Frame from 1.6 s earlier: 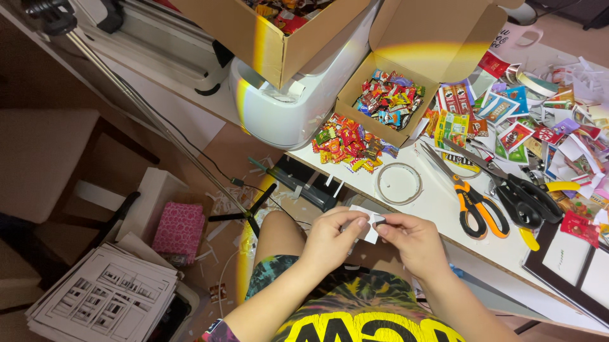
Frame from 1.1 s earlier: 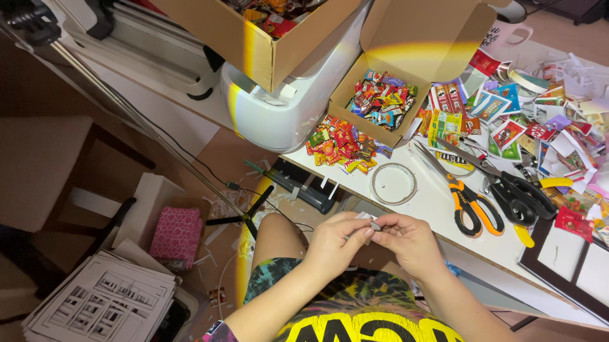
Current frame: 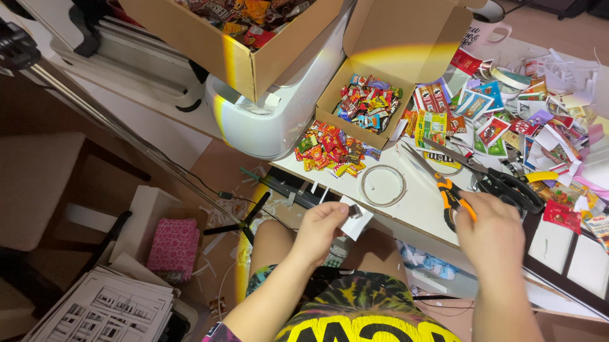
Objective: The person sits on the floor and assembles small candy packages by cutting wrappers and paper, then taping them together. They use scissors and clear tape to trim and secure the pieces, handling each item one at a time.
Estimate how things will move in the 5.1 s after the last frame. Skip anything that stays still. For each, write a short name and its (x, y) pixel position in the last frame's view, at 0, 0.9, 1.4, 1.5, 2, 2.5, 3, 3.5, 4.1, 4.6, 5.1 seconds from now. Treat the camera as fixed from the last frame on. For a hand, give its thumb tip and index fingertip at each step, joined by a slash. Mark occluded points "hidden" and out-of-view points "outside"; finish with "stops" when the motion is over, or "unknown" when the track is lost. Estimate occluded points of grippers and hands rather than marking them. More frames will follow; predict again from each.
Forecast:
orange and black scissors: (445, 187) (360, 249) (338, 250) (336, 249) (331, 250) (427, 187) (432, 186) (432, 195) stops
roll of tape: (383, 185) (383, 185) (383, 185) (383, 185) (383, 185) (383, 185) (383, 185) (383, 183) (426, 163) (426, 170) (424, 171)
small white paper piece: (356, 220) (308, 189) (308, 200) (307, 200) (314, 204) (316, 205) (342, 226) (346, 235) (385, 204) (387, 202) (378, 189)
tiny dark brown candy wrapper: (354, 211) (310, 184) (310, 196) (310, 196) (310, 196) (310, 196) (339, 217) (342, 224) (380, 189) hidden hidden
left hand: (346, 208)/(351, 212) (300, 185)/(305, 180) (303, 195)/(306, 193) (303, 195)/(306, 194) (307, 195)/(310, 196) (309, 197)/(316, 196) (335, 220)/(340, 219) (340, 227)/(340, 220) (377, 191)/(380, 186) (380, 187)/(384, 180) (376, 202)/(378, 209)
right hand: (466, 212)/(464, 192) (400, 282)/(354, 254) (372, 269)/(341, 259) (369, 268)/(340, 259) (352, 272)/(333, 259) (436, 217)/(441, 184) (451, 210)/(445, 186) (380, 204)/(383, 197) (407, 177)/(409, 173) (406, 180)/(406, 172) (383, 207)/(386, 204)

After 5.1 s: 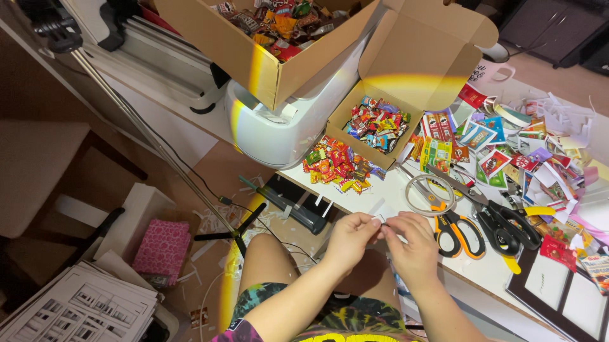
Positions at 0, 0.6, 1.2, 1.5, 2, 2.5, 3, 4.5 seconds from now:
left hand: (379, 221)/(380, 227) (381, 235)/(386, 226) (349, 242)/(351, 237) (344, 243)/(347, 241) (346, 251)/(351, 249) (344, 251)/(348, 251) (345, 252)/(346, 251) (327, 244)/(328, 243)
right hand: (386, 226)/(388, 223) (393, 230)/(395, 229) (355, 244)/(352, 241) (352, 249)/(349, 242) (356, 252)/(353, 248) (351, 253)/(349, 251) (349, 250)/(348, 252) (382, 214)/(384, 206)

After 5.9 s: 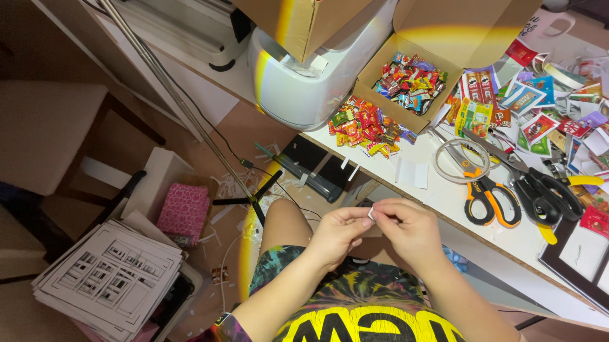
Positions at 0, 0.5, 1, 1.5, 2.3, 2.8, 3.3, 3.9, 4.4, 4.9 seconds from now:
roll of tape: (462, 161) (462, 161) (462, 161) (462, 161) (462, 161) (471, 163) (413, 193) (422, 194) (410, 200) (411, 202)
tiny dark brown candy wrapper: (371, 215) (372, 221) (371, 225) (370, 223) (356, 213) (359, 211) (365, 214) (368, 212) (368, 219) (373, 219)
left hand: (373, 220)/(375, 212) (371, 224)/(375, 218) (370, 228)/(374, 223) (368, 221)/(372, 220) (350, 209)/(355, 212) (351, 206)/(358, 210) (357, 205)/(363, 209) (357, 206)/(363, 208) (363, 211)/(366, 213) (373, 221)/(371, 216)
right hand: (375, 214)/(373, 211) (376, 222)/(375, 219) (372, 224)/(374, 224) (374, 222)/(376, 225) (402, 197)/(400, 197) (458, 176)/(459, 173) (408, 214)/(405, 202) (385, 213)/(392, 203) (377, 218)/(384, 210) (376, 218)/(381, 211)

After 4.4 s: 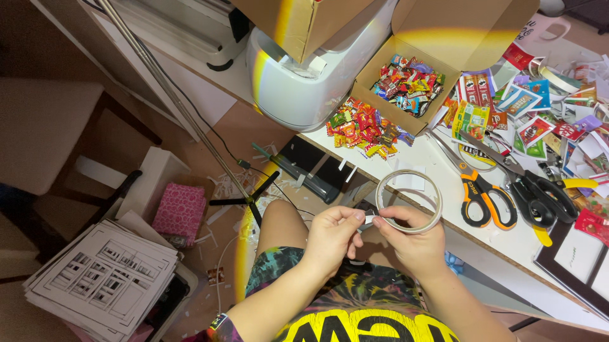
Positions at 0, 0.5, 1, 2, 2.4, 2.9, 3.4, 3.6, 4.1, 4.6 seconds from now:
roll of tape: (409, 201) (410, 203) (406, 204) (441, 191) (473, 180) (467, 185) stops
tiny dark brown candy wrapper: (366, 220) (371, 220) (369, 220) (370, 218) (370, 217) (376, 223) (374, 225) (374, 227) (374, 231) (376, 231)
left hand: (361, 212)/(365, 214) (372, 223)/(369, 217) (371, 221)/(370, 218) (344, 198)/(347, 197) (367, 215)/(371, 200) (370, 219)/(374, 214) (370, 229)/(371, 220) (371, 231)/(371, 223) (370, 234)/(368, 230) (370, 231)/(373, 227)
right hand: (375, 220)/(382, 212) (375, 220)/(380, 213) (373, 222)/(378, 216) (420, 201)/(424, 192) (442, 193)/(452, 198) (384, 227)/(375, 223) (378, 231)/(375, 230) (377, 232)/(375, 232) (376, 233)/(372, 237) (381, 234)/(378, 235)

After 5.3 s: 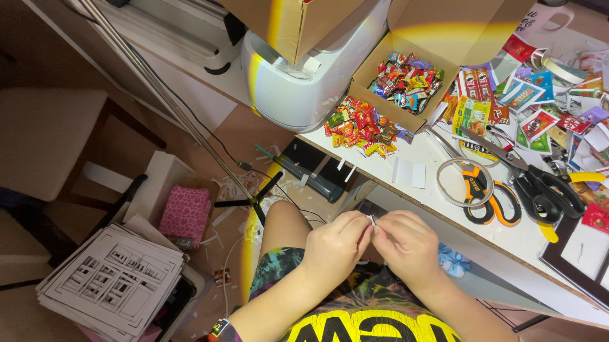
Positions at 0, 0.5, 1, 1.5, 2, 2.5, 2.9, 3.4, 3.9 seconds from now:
small white paper piece: (410, 173) (410, 173) (410, 173) (410, 173) (410, 173) (410, 173) (410, 173) (417, 180) (387, 201)
tiny dark brown candy wrapper: (372, 220) (371, 228) (373, 218) (371, 222) (375, 222) (374, 224) (421, 199) (423, 199) (395, 202)
left hand: (369, 224)/(368, 221) (364, 228)/(366, 224) (369, 224)/(370, 222) (366, 228)/(366, 227) (373, 227)/(371, 220) (369, 227)/(370, 225) (362, 212)/(363, 209) (401, 187)/(392, 189) (380, 218)/(384, 205)
right hand: (377, 223)/(376, 229) (376, 228)/(374, 230) (376, 226)/(379, 225) (374, 230)/(375, 227) (379, 228)/(381, 225) (378, 228)/(378, 225) (431, 204)/(427, 205) (431, 203)/(429, 204) (401, 205)/(399, 206)

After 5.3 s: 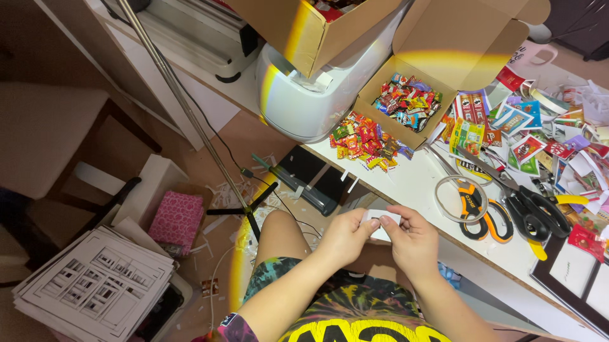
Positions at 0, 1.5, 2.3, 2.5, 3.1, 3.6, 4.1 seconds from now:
small white paper piece: (383, 224) (368, 214) (367, 209) (359, 210) (361, 222) (364, 225) (375, 221)
tiny dark brown candy wrapper: (376, 221) (364, 203) (364, 209) (354, 209) (357, 220) (366, 227) (373, 228)
left hand: (374, 220)/(372, 227) (367, 224)/(370, 231) (350, 217)/(356, 219) (339, 209)/(345, 215) (342, 214)/(339, 221) (359, 222)/(353, 226) (352, 216)/(367, 229)
right hand: (384, 218)/(388, 206) (374, 231)/(371, 228) (393, 226)/(387, 232) (388, 228)/(388, 246) (374, 245)/(379, 230) (368, 247)/(367, 242) (374, 238)/(377, 228)

